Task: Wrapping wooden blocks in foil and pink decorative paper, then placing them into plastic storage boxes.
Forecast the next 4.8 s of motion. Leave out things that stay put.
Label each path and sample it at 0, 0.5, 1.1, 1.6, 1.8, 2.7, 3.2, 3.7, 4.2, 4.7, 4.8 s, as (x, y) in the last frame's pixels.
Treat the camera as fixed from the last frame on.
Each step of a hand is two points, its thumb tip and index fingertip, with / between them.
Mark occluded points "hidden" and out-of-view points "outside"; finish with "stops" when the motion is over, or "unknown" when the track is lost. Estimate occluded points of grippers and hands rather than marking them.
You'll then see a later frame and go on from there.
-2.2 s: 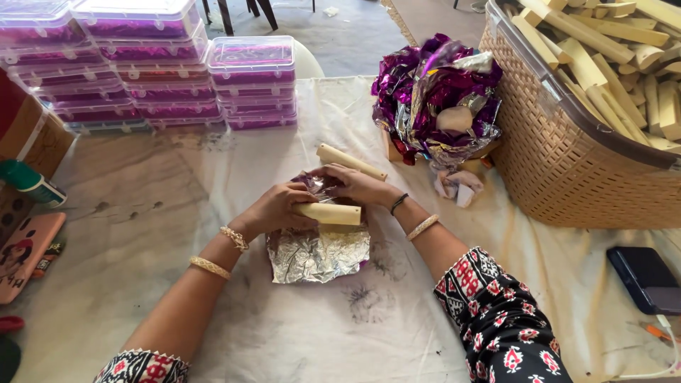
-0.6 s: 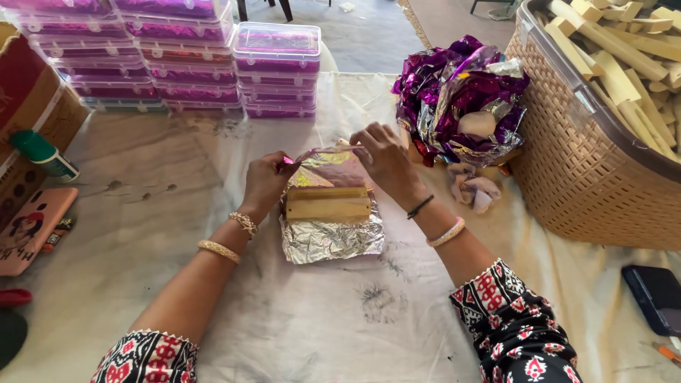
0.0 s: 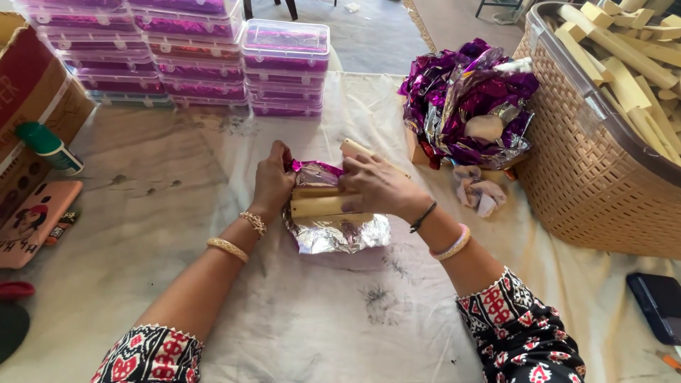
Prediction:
bunch of pale wooden blocks: (330, 204) (333, 204) (329, 204) (330, 199) (330, 197) (327, 202) (325, 199) (333, 201) (333, 201) (340, 211) (342, 210)
left hand: (295, 167)/(289, 156) (291, 170)/(290, 159) (306, 169)/(300, 162) (309, 168)/(301, 164) (309, 168)/(301, 164) (305, 162)/(301, 160) (304, 155)/(300, 153) (308, 157)/(303, 152) (305, 193)/(305, 188) (299, 213)/(304, 214) (304, 214)/(299, 213)
right hand: (344, 212)/(340, 189) (358, 173)/(359, 166) (347, 216)/(344, 194) (348, 207)/(334, 178) (347, 199)/(334, 175) (339, 208)/(338, 188) (333, 205)/(335, 186) (354, 175)/(354, 141) (362, 195)/(362, 181) (366, 209)/(366, 200) (367, 210)/(367, 201)

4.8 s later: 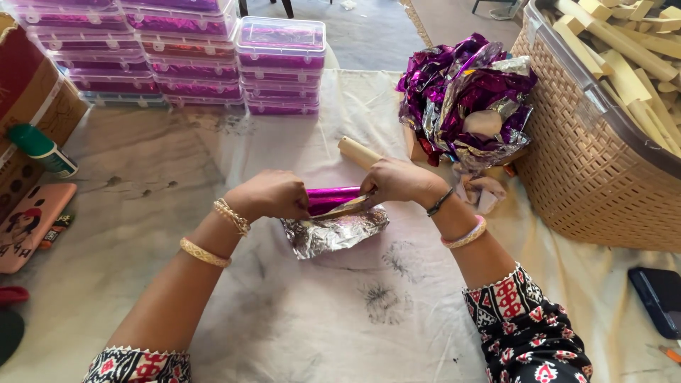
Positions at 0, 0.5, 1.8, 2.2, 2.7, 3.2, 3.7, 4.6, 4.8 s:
magenta and silver foil sheet: (334, 216) (335, 216) (334, 212) (331, 212) (331, 211) (330, 204) (331, 209) (327, 196) (332, 197)
left hand: (302, 213)/(298, 212) (317, 205)/(312, 191) (307, 203)/(318, 165) (302, 211)/(321, 166) (301, 205)/(323, 168) (301, 198)/(323, 174) (296, 201)/(324, 176) (343, 215)/(346, 210) (333, 202)/(338, 196)
right hand: (366, 208)/(365, 199) (356, 210)/(370, 202) (352, 195)/(327, 166) (357, 194)/(326, 168) (357, 189)/(327, 171) (356, 192)/(338, 179) (356, 195)/(340, 182) stops

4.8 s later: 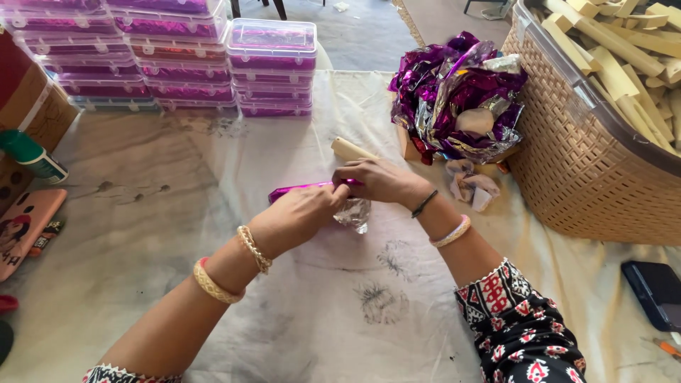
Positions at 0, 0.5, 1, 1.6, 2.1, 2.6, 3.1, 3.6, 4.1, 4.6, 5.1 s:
magenta and silver foil sheet: (326, 198) (321, 192) (319, 185) (321, 187) (323, 187) (322, 189) (323, 197) (323, 198) stops
left hand: (327, 203)/(332, 196) (316, 169)/(315, 160) (289, 180)/(291, 167) (286, 178)/(286, 158) (279, 180)/(285, 173) (299, 187)/(292, 187) (301, 207)/(299, 190) (304, 207)/(307, 179) (287, 197)/(296, 198) (284, 185)/(289, 185) (317, 213)/(318, 196)
right hand: (346, 193)/(338, 184) (344, 207)/(337, 182) (355, 178)/(358, 171) (354, 169)/(358, 154) (356, 173)/(353, 170) (357, 178)/(351, 160) (357, 184)/(354, 172) (355, 186)/(347, 184) (354, 186)/(346, 187) (355, 188)/(345, 191) (361, 186)/(352, 188)

